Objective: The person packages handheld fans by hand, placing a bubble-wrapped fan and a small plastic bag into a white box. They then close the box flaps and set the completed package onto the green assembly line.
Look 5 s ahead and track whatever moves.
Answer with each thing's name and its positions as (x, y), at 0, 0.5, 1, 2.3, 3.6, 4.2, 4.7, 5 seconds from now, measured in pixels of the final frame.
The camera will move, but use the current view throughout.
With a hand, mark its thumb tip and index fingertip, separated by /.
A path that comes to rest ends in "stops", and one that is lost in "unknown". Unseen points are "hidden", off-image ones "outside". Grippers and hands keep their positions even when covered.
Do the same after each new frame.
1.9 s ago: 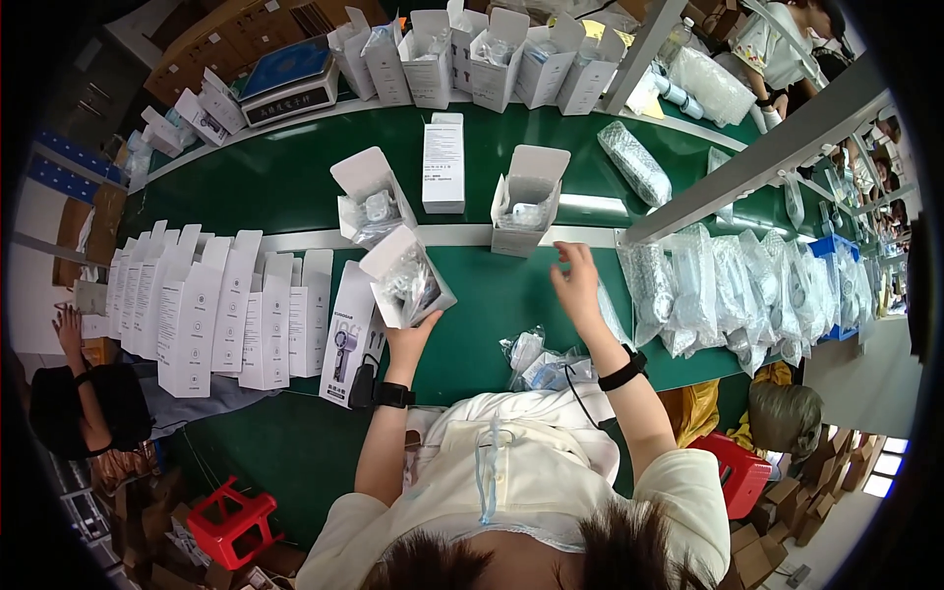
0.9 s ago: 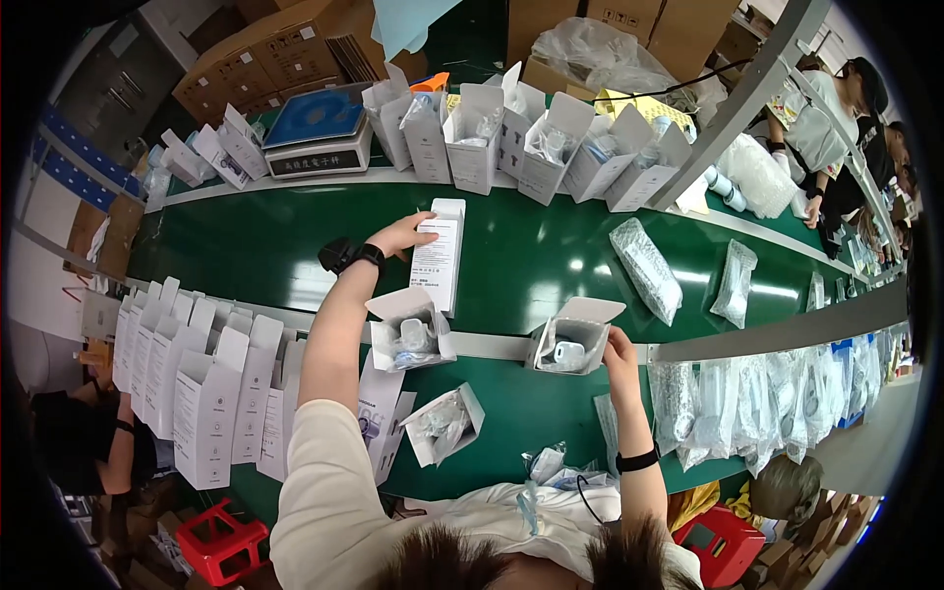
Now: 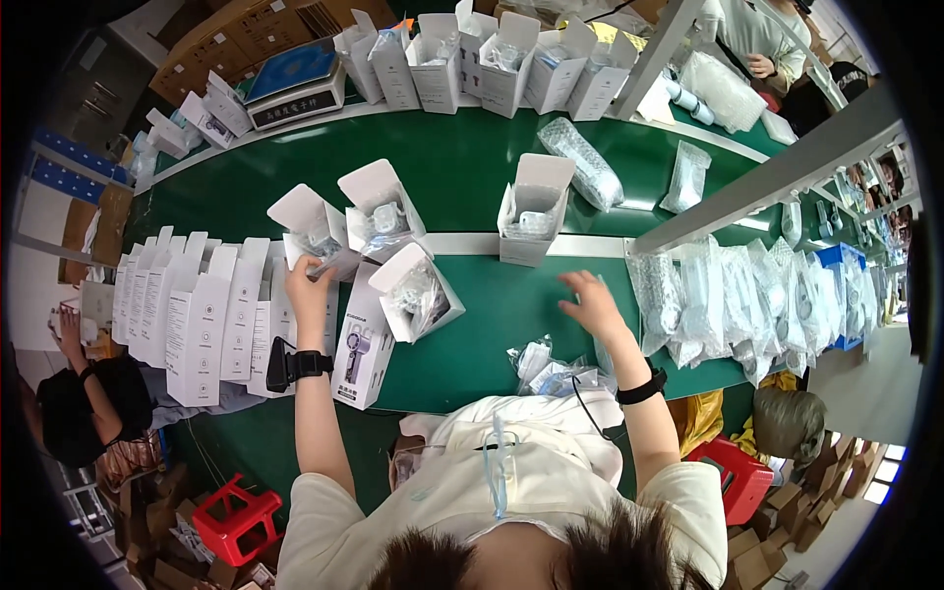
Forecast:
white fan box: (533, 214) (533, 214) (539, 219) (509, 267) (491, 242) stops
white fan box: (363, 338) (363, 338) (363, 338) (363, 338) (510, 387) (554, 350) (497, 328) (458, 329)
bubble-wrapped fan: (581, 164) (581, 164) (581, 164) (512, 170) (577, 447) (679, 344) (560, 396) (499, 381)
small plastic accessory bag: hidden (539, 375) (573, 285) hidden hidden hidden hidden hidden
small plastic accessory bag: hidden hidden hidden hidden hidden hidden (570, 398) (549, 372)
left hand: (334, 272)/(318, 267) (496, 334)/(478, 300) (521, 239)/(514, 236) (486, 296)/(484, 281) (508, 436)/(483, 404) (570, 382)/(541, 343) (521, 376)/(476, 365) (486, 375)/(446, 365)
right hand: (563, 299)/(562, 274) (538, 375)/(532, 356) (592, 302)/(587, 280) (514, 187)/(527, 137) (569, 394)/(548, 346) (633, 299)/(679, 269) (569, 375)/(577, 345) (563, 369)/(560, 346)

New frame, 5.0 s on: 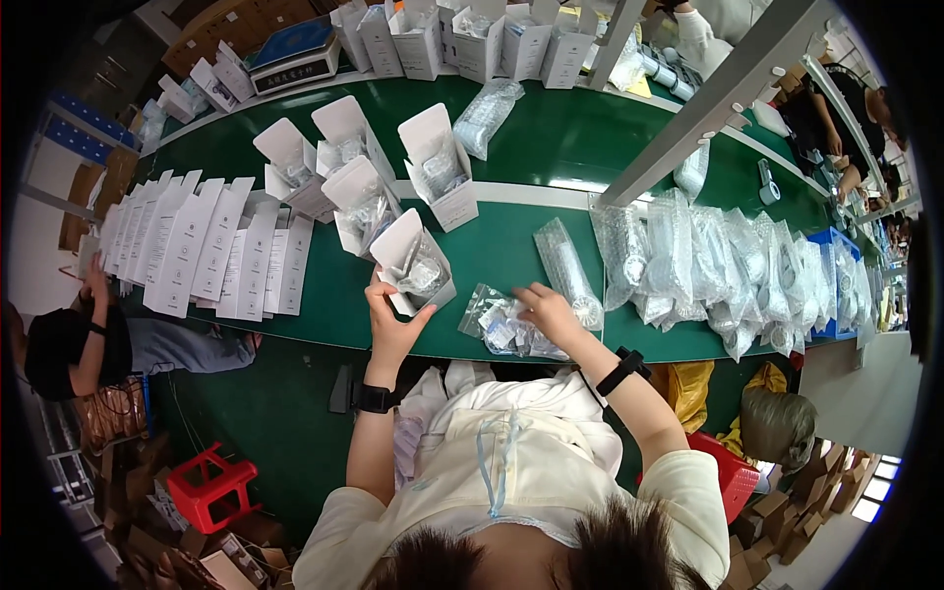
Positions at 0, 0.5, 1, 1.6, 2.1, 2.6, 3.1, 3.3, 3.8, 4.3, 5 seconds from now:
white fan box: (364, 208) (364, 208) (364, 208) (364, 208) (364, 208) (364, 208) (364, 208) (364, 208) (368, 219) (409, 139) (384, 101)
white fan box: (440, 171) (440, 171) (440, 171) (440, 171) (440, 171) (440, 171) (440, 171) (440, 171) (430, 85) (370, 4) (370, 4)
white fan box: (413, 265) (413, 275) (394, 301) (306, 219) (306, 219) (306, 219) (306, 219) (306, 219) (306, 219) hidden hidden
white fan box: (179, 254) (179, 254) (179, 254) (179, 254) (183, 257) (461, 275) (508, 272) (480, 270) (465, 272) stops
bubble-wrapped fan: (487, 117) (487, 117) (487, 117) (487, 117) (404, 121) (493, 133) (585, 267) (559, 258) (520, 206) stops
bubble-wrapped fan: (692, 167) (692, 167) (692, 167) (692, 167) (692, 167) (692, 167) (692, 167) (692, 167) (692, 167) (692, 167) (512, 190)
small plastic accessory bag: (504, 319) (408, 294) (387, 305) hidden hidden hidden hidden hidden hidden hidden hidden
left hand: (433, 307)/(392, 289) (401, 285)/(391, 282) (370, 309)/(364, 311) (229, 253)/(199, 234) (182, 295)/(159, 273) (414, 346)/(339, 257) (508, 279)/(490, 221) (463, 267)/(448, 235) (361, 203)/(357, 187) (390, 127)/(385, 114) (370, 95)/(355, 56)
right hand: (522, 320)/(518, 295) (438, 296)/(430, 285) (420, 340)/(411, 320) (501, 199)/(493, 185) (435, 115)/(402, 101) (525, 149)/(524, 123) (601, 253)/(611, 227) (585, 244)/(597, 186) (453, 144)/(464, 79) (491, 124)/(516, 90) (506, 246)/(495, 222)

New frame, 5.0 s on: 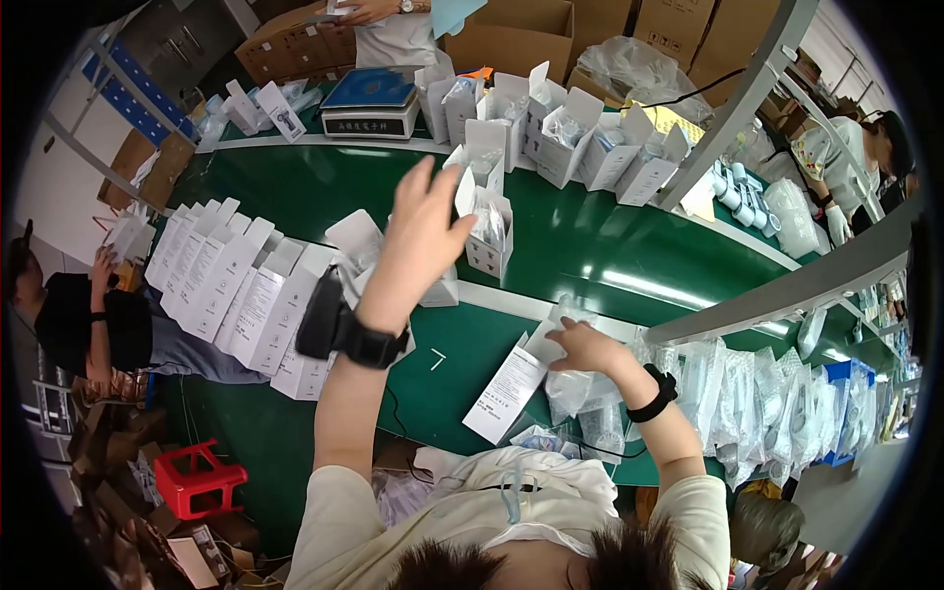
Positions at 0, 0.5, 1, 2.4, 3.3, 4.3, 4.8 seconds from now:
white fan box: (440, 288) (414, 260) (509, 243) (378, 216) stops
white fan box: (357, 242) (357, 242) (357, 242) (482, 240) (543, 239) stops
white fan box: hidden (379, 317) (405, 337) hidden (483, 212) stops
white fan box: (509, 389) (509, 389) (509, 389) (509, 389) (455, 356) (486, 347) (504, 338)
bubble-wrapped fan: (578, 339) (569, 356) (569, 356) (569, 356) (529, 344) (523, 343) (510, 344)
left hand: (462, 217)/(453, 167) (404, 353)/(354, 312) (440, 368)/(393, 331) (493, 380)/(490, 344) (459, 378)/(467, 316) (489, 376)/(464, 336) (503, 368)/(476, 325)
right hand: (556, 373)/(549, 345) (429, 291)/(446, 224) (544, 270)/(590, 220) (546, 271)/(571, 275) (535, 331)/(566, 301) (535, 338)/(570, 310) (534, 374)/(549, 356)

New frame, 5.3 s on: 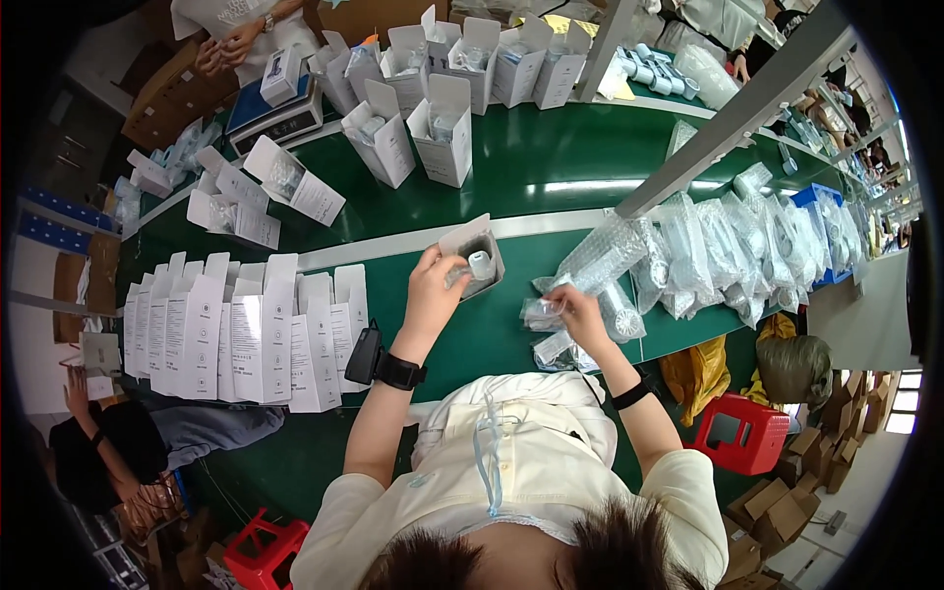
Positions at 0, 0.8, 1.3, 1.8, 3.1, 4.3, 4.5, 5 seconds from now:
white fan box: (472, 260) (464, 246) (485, 159) (476, 138) stops
white fan box: (351, 324) (351, 324) (401, 276) (452, 287) (490, 283) (466, 276) (461, 275) (453, 270)
white fan box: (313, 347) (313, 347) (359, 289) (392, 276) (395, 262) stops
bubble-wrapped fan: (596, 261) (596, 261) (596, 261) (596, 261) (533, 238) (472, 275) hidden hidden
small plastic accessory bag: (543, 313) (473, 260) hidden hidden hidden hidden hidden hidden
small plastic accessory bag: hidden hidden (571, 342) (571, 342) (571, 342) (552, 305) (476, 285) hidden
left hand: (472, 280)/(461, 260) (418, 266)/(404, 249) (396, 294)/(398, 283) (458, 285)/(449, 256) (510, 305)/(468, 271) (454, 285)/(448, 277) (449, 279)/(443, 275) (441, 279)/(438, 275)
right hand: (551, 323)/(547, 312) (484, 289)/(470, 261) (483, 225)/(500, 169) (557, 211)/(573, 183) (528, 244)/(575, 225) (561, 318)/(556, 306) (502, 302)/(491, 296) (469, 305)/(461, 294)

